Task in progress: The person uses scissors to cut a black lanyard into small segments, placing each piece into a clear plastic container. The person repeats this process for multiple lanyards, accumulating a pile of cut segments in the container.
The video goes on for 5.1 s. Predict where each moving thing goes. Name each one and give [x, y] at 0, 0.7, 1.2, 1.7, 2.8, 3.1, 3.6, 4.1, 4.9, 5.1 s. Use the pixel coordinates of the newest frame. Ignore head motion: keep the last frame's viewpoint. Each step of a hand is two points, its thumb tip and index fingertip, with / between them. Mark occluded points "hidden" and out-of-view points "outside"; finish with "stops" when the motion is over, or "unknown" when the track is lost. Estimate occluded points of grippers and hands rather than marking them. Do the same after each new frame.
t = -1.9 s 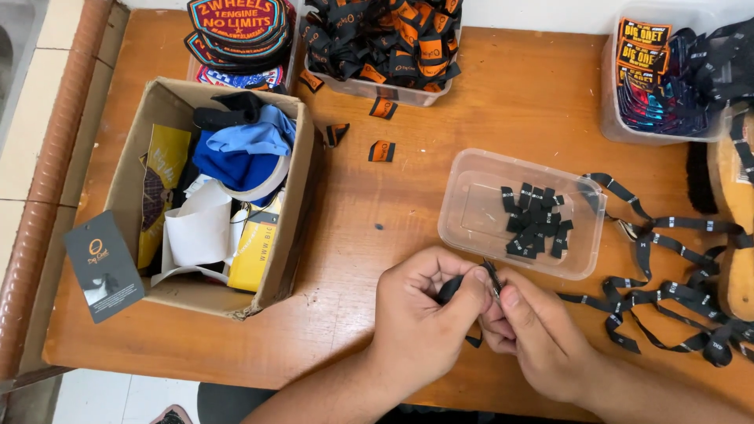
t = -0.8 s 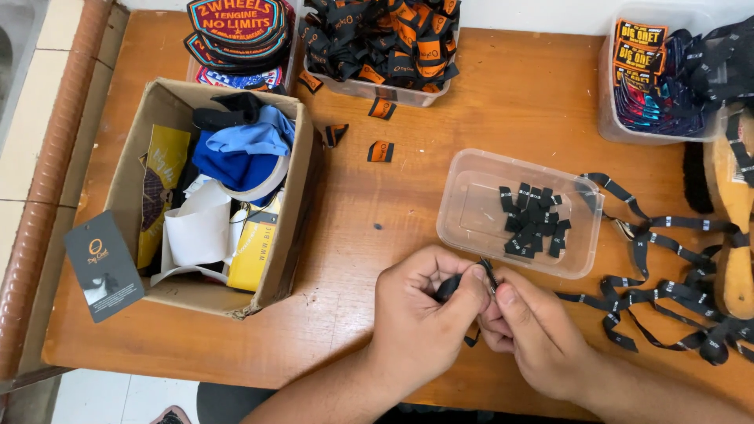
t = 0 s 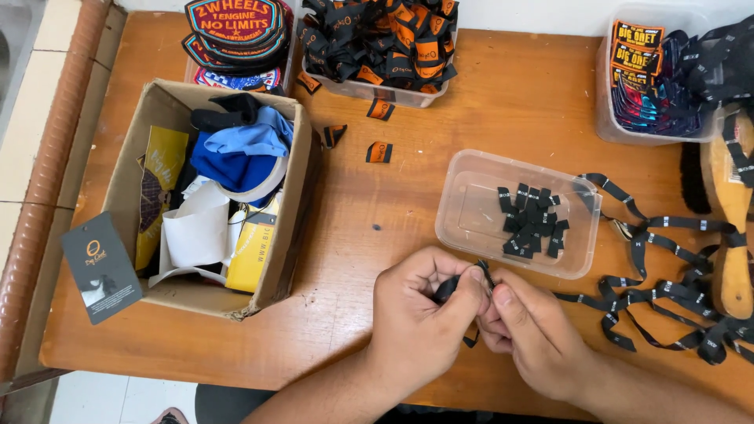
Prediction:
small metal thread snips: [488, 278] [482, 284] [480, 291] [478, 296] [575, 263] [565, 269] [579, 265] [576, 257] [549, 270] [540, 271]
black printed lanyard strip: [449, 291] [445, 294] [441, 300] [439, 302] [500, 271] [487, 295] [504, 300] [541, 274] [525, 258] [522, 256]
left hand: [481, 272]/[478, 289] [473, 276]/[470, 292] [473, 283]/[465, 301] [466, 286]/[457, 304] [494, 279]/[503, 256] [513, 293]/[511, 246] [523, 306]/[538, 306] [531, 274]/[552, 254] [520, 265]/[543, 244] [525, 266]/[539, 244]
right hand: [499, 289]/[498, 323] [494, 294]/[489, 328] [493, 303]/[498, 335] [492, 306]/[486, 337] [527, 277]/[520, 266] [517, 289]/[516, 293] [533, 279]/[534, 283] [595, 264]/[561, 261] [567, 274]/[529, 271] [560, 273]/[524, 280]

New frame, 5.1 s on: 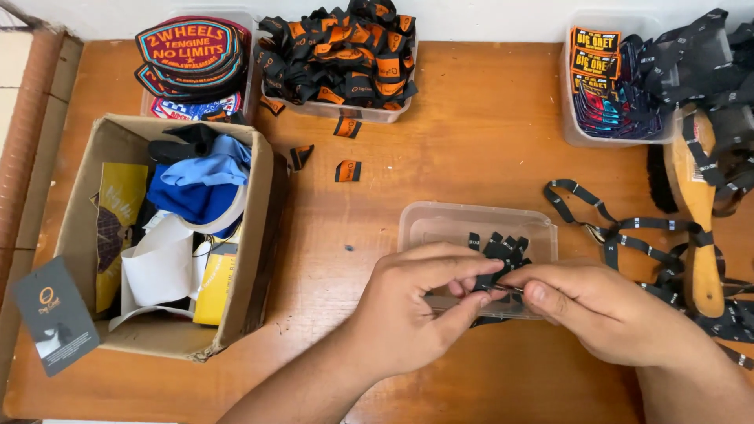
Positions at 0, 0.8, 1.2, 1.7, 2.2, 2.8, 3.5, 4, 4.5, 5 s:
small metal thread snips: [511, 289] [503, 282] [502, 279] [502, 278] [521, 274] [530, 277] [543, 255] [513, 272] stops
left hand: [489, 291]/[501, 269] [482, 286]/[497, 262] [481, 283]/[497, 259] [481, 283]/[498, 259] [478, 285]/[497, 257] [495, 295]/[493, 258] [484, 289]/[501, 269] [482, 280]/[492, 254] stops
right hand: [530, 291]/[497, 297] [522, 289]/[494, 287] [521, 286]/[493, 284] [520, 284]/[491, 283] [541, 278]/[507, 277] [499, 292]/[499, 286] [566, 254]/[516, 238] [531, 278]/[499, 275] [524, 281]/[494, 276] [523, 281]/[494, 276]

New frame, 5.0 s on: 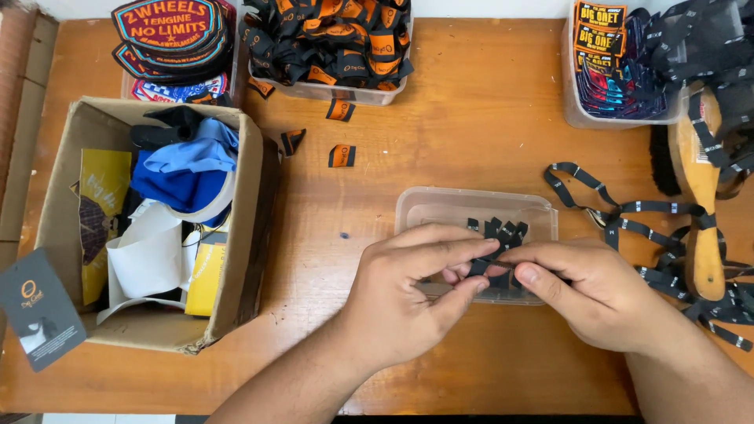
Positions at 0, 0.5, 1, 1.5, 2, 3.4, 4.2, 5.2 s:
small metal thread snips: [509, 266] [508, 266] [508, 266] [530, 258] [545, 262] [538, 257] [508, 277] [505, 274]
right hand: [522, 273]/[492, 267] [521, 272]/[490, 265] [521, 272]/[491, 267] [550, 262]/[511, 264] [511, 274]/[503, 265] [551, 259]/[517, 265] [524, 280]/[490, 273] [521, 281]/[490, 274]

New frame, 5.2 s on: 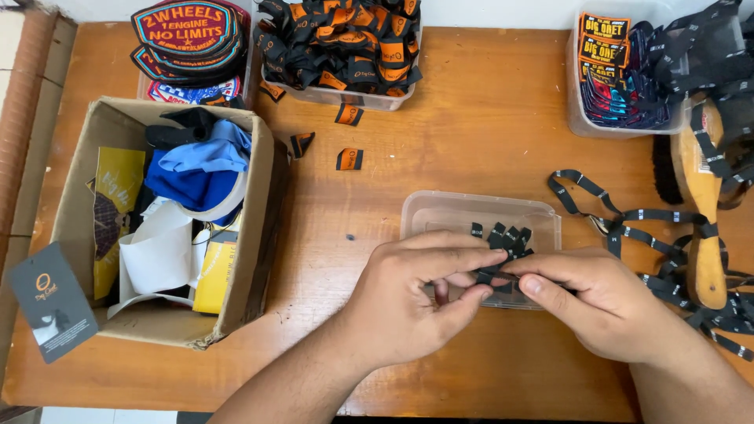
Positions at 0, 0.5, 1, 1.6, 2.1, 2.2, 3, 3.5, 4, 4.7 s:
small metal thread snips: [510, 277] [510, 277] [538, 271] [555, 264] [548, 265] [540, 265] [547, 272] [561, 255] [525, 273] [512, 292]
black printed lanyard strip: [485, 274] [486, 275] [484, 270] [490, 271] [487, 269] [493, 273] [504, 281] [505, 298] [470, 281] [478, 292]
left hand: [486, 288]/[501, 255] [486, 288]/[502, 255] [482, 284]/[503, 250] [474, 283]/[500, 248] [481, 288]/[495, 230] [477, 284]/[500, 227] [494, 299]/[491, 236] [495, 318]/[532, 299] [472, 299]/[494, 255] [477, 312]/[503, 265]
right hand: [526, 283]/[495, 277] [526, 283]/[495, 277] [556, 279]/[519, 268] [533, 277]/[517, 264] [510, 284]/[509, 266] [505, 283]/[501, 263] [512, 296]/[510, 279] [523, 272]/[530, 279] [543, 272]/[512, 289] [530, 298]/[489, 290]

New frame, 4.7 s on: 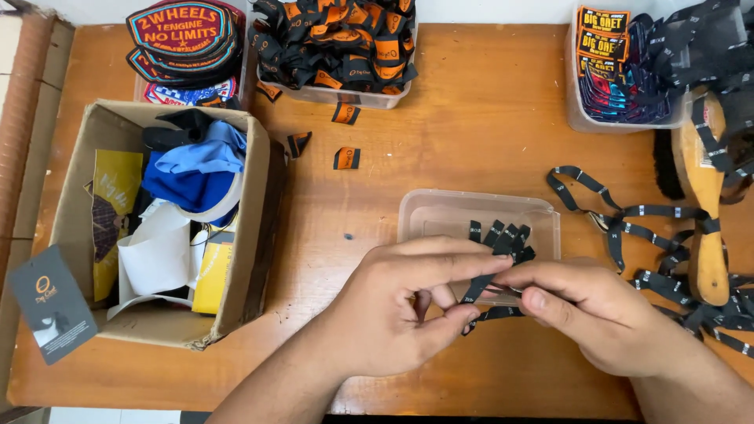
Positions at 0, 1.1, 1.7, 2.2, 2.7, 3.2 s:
small metal thread snips: [511, 290] [506, 280] [502, 276] stops
black printed lanyard strip: [476, 290] [479, 272] [477, 266] stops
left hand: [475, 310]/[501, 263] [480, 287]/[499, 249] [477, 285]/[495, 242] stops
right hand: [529, 295]/[489, 288] [527, 279]/[490, 296] [517, 270]/[490, 294] stops

